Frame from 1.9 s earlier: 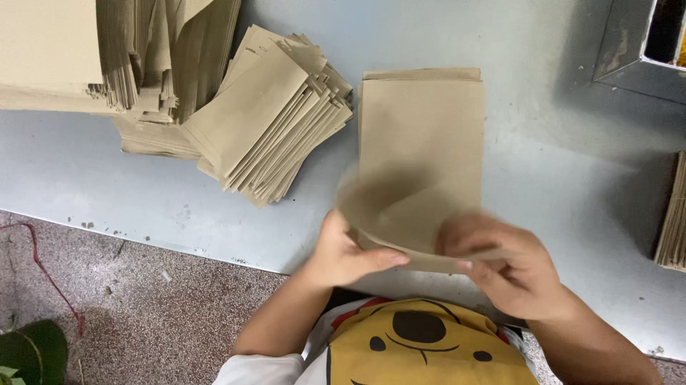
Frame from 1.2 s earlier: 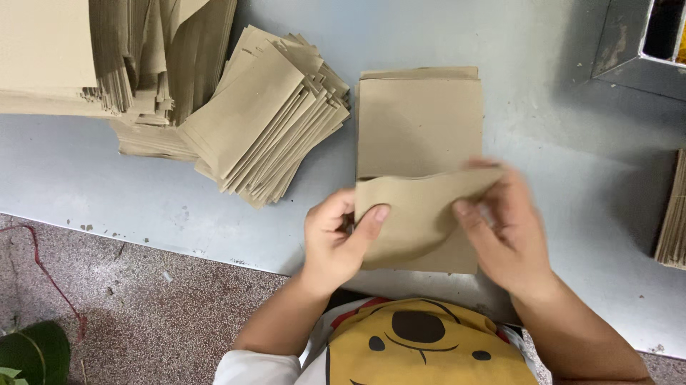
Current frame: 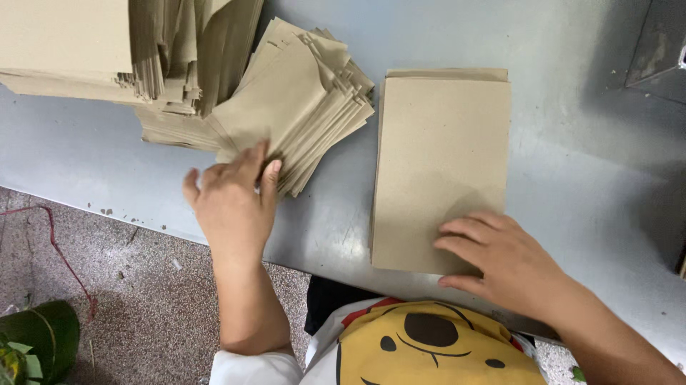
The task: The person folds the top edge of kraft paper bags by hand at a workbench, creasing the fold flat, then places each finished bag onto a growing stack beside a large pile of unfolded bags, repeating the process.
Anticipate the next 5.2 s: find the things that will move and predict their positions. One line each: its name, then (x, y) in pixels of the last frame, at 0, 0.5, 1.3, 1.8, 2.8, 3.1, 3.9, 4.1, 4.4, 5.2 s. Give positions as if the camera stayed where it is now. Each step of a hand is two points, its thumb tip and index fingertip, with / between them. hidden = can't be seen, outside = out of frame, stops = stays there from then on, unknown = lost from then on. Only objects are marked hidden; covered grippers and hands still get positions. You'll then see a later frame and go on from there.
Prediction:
kraft paper bag: (441, 173) (441, 173) (441, 173) (441, 173) (447, 164) (446, 165) (445, 171) (445, 165) (450, 159) (456, 210)
left hand: (276, 163)/(262, 142) (408, 278)/(411, 258) (408, 280)/(409, 258) (401, 269)/(402, 263) (396, 272)/(405, 260) (401, 267)/(400, 259) (394, 267)/(391, 261) (413, 252)/(394, 245) (425, 243)/(403, 212) (431, 227)/(432, 195)
right hand: (443, 285)/(438, 244) (443, 282)/(441, 251) (445, 283)/(443, 263) (449, 275)/(438, 257) (451, 262)/(438, 243) (454, 264)/(434, 244) (432, 283)/(432, 250) (434, 262)/(438, 250) (442, 254)/(442, 241) (483, 205)/(482, 186)

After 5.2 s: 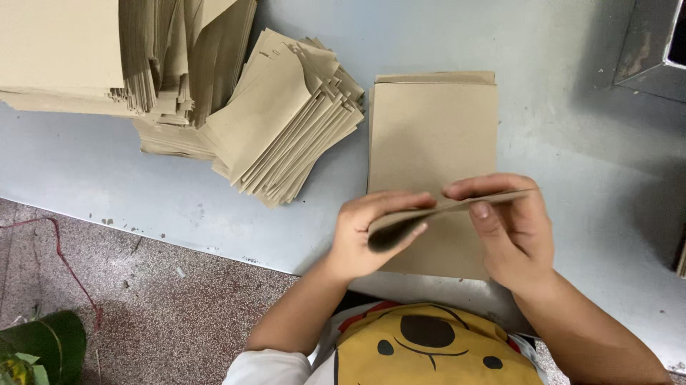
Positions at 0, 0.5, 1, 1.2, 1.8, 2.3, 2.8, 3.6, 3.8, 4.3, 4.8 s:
kraft paper bag: (445, 212) (450, 206) (436, 217) (434, 242) (464, 261) (264, 112) (254, 117) stops
kraft paper bag: (433, 160) (433, 160) (433, 160) (433, 160) (433, 160) (433, 160) (433, 160) (433, 160) (433, 174) (437, 212) (436, 220)
left hand: (425, 229)/(425, 197) (413, 220)/(405, 193) (397, 224)/(396, 208) (415, 233)/(400, 234) (396, 277)/(402, 266) (249, 176)/(248, 140) (387, 269)/(382, 252) (391, 283)/(391, 266) (391, 268)/(392, 260) (422, 238)/(406, 175) (399, 217)/(393, 202)
right hand: (476, 206)/(474, 187) (476, 207)/(485, 190) (470, 215)/(467, 196) (479, 220)/(498, 181) (510, 193)/(517, 197) (438, 288)/(439, 255) (430, 280)/(432, 249) (441, 278)/(438, 249) (444, 273)/(433, 250) (476, 223)/(501, 178) (476, 211)/(474, 194)

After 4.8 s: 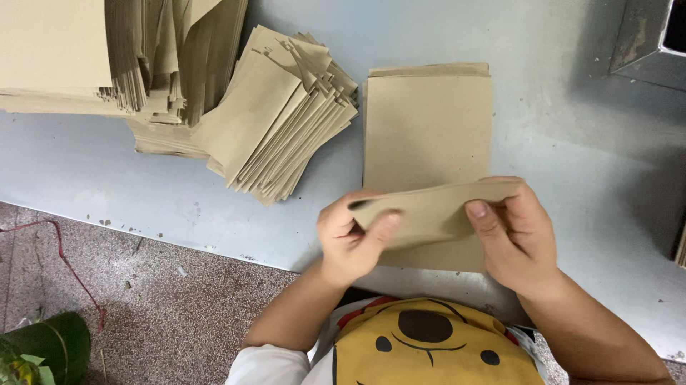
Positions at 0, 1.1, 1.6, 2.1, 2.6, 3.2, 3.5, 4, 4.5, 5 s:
kraft paper bag: (431, 214) (232, 84) (252, 114) (252, 114) (252, 114) (252, 114) hidden hidden hidden hidden
kraft paper bag: (428, 158) (428, 158) (430, 175) (450, 206) (440, 210) (471, 252) (249, 107) stops
kraft paper bag: hidden hidden hidden (427, 164) (427, 164) (427, 164) (427, 164) (427, 164) (428, 166) (426, 220)
left hand: (396, 212)/(389, 197) (211, 172)/(216, 136) (367, 272)/(363, 260) (418, 238)/(426, 221) (402, 222)/(400, 216) (412, 267)/(404, 267) (226, 202)/(224, 160) (283, 169)/(246, 132) (401, 252)/(403, 242) (420, 239)/(418, 209)
right hand: (473, 204)/(471, 187) (426, 283)/(428, 252) (455, 242)/(456, 236) (493, 216)/(503, 168) (472, 206)/(469, 187) (518, 185)/(522, 189) (444, 250)/(453, 221) (437, 279)/(431, 250) (442, 262)/(433, 246) (483, 219)/(513, 162)

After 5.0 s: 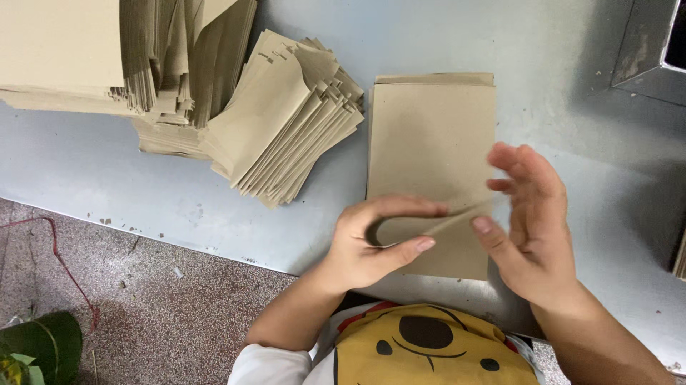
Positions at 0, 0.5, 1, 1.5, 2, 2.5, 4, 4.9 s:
kraft paper bag: (431, 227) (435, 212) (487, 257) (255, 107) (251, 114) (251, 114) hidden hidden
kraft paper bag: (432, 160) (432, 160) (432, 160) (432, 160) (439, 190) (467, 215) (259, 106) (248, 94)
kraft paper bag: hidden hidden hidden hidden hidden (431, 172) (431, 172) (448, 196)
left hand: (423, 244)/(421, 215) (392, 215)/(393, 207) (418, 279)/(420, 272) (222, 179)/(226, 140) (355, 214)/(351, 182) (421, 231)/(431, 206) (272, 186)/(258, 135) (374, 221)/(360, 186)
right hand: (485, 226)/(516, 171) (469, 214)/(468, 189) (537, 194)/(533, 192) (430, 289)/(429, 256) (490, 237)/(485, 223) (507, 218)/(500, 190) (437, 285)/(435, 257) (499, 236)/(494, 227)

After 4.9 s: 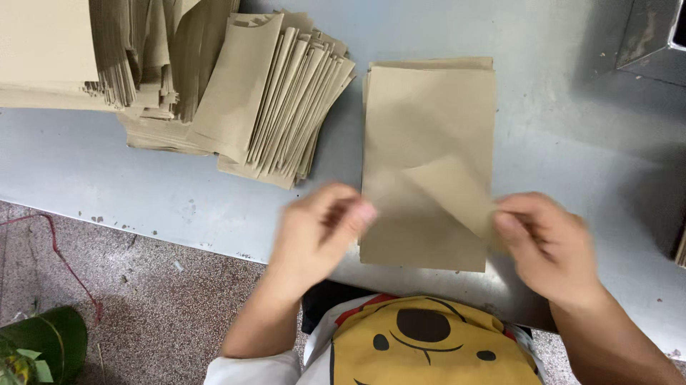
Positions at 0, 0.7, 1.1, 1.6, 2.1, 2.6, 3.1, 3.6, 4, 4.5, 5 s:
kraft paper bag: (445, 187) (401, 195) (408, 192) (401, 200) (402, 190) (323, 171) (440, 226) (416, 228) (430, 235) (425, 235) (412, 227)
pair of kraft paper bags: hidden hidden hidden hidden (513, 164) (479, 157) (558, 142) stops
left hand: (370, 214)/(355, 177) (386, 196)/(376, 164) (382, 190)/(373, 163) (405, 231)/(357, 160) (355, 181)/(353, 166) (279, 187)/(273, 167) (423, 246)/(405, 197) (382, 237)/(376, 193) (354, 202)/(385, 153) (394, 240)/(359, 154) (386, 229)/(378, 215)
right hand: (498, 225)/(493, 217) (457, 215)/(456, 208) (471, 211)/(483, 169) (455, 214)/(458, 204) (499, 194)/(493, 195) (512, 134)/(544, 104) (474, 225)/(488, 183) (472, 216)/(476, 191) (480, 246)/(469, 205) (447, 291)/(423, 214) (452, 221)/(470, 190)

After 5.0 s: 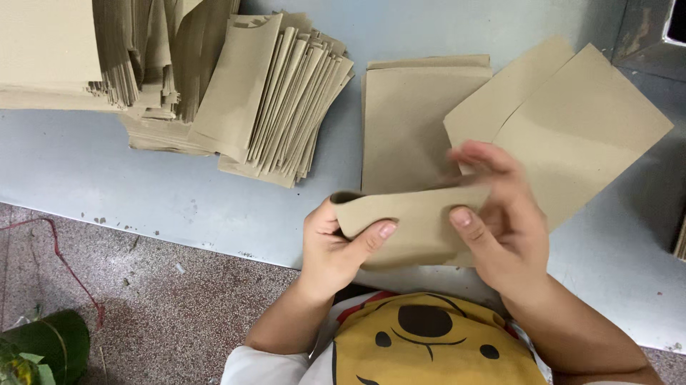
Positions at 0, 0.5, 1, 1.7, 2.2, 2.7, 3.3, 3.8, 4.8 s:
kraft paper bag: (413, 222) (421, 213) (440, 235) (429, 235) (248, 83) (242, 91) stops
pair of kraft paper bags: (557, 137) (557, 137) (557, 137) (557, 137) (562, 116) (445, 120) (417, 168) (438, 174) (439, 155)
left hand: (387, 226)/(379, 213) (401, 224)/(387, 215) (418, 245)/(412, 226) (308, 231)/(314, 229) (231, 150)/(224, 116) (372, 188)/(374, 150) (350, 226)/(365, 180) (368, 197)/(368, 167) (383, 201)/(364, 154)
right hand: (453, 216)/(470, 185) (458, 207)/(448, 196) (459, 246)/(499, 212) (548, 217)/(572, 168) (546, 180)/(579, 148) (398, 276)/(377, 242) (485, 182)/(482, 147) (486, 188)/(478, 174) (479, 185)/(473, 172)

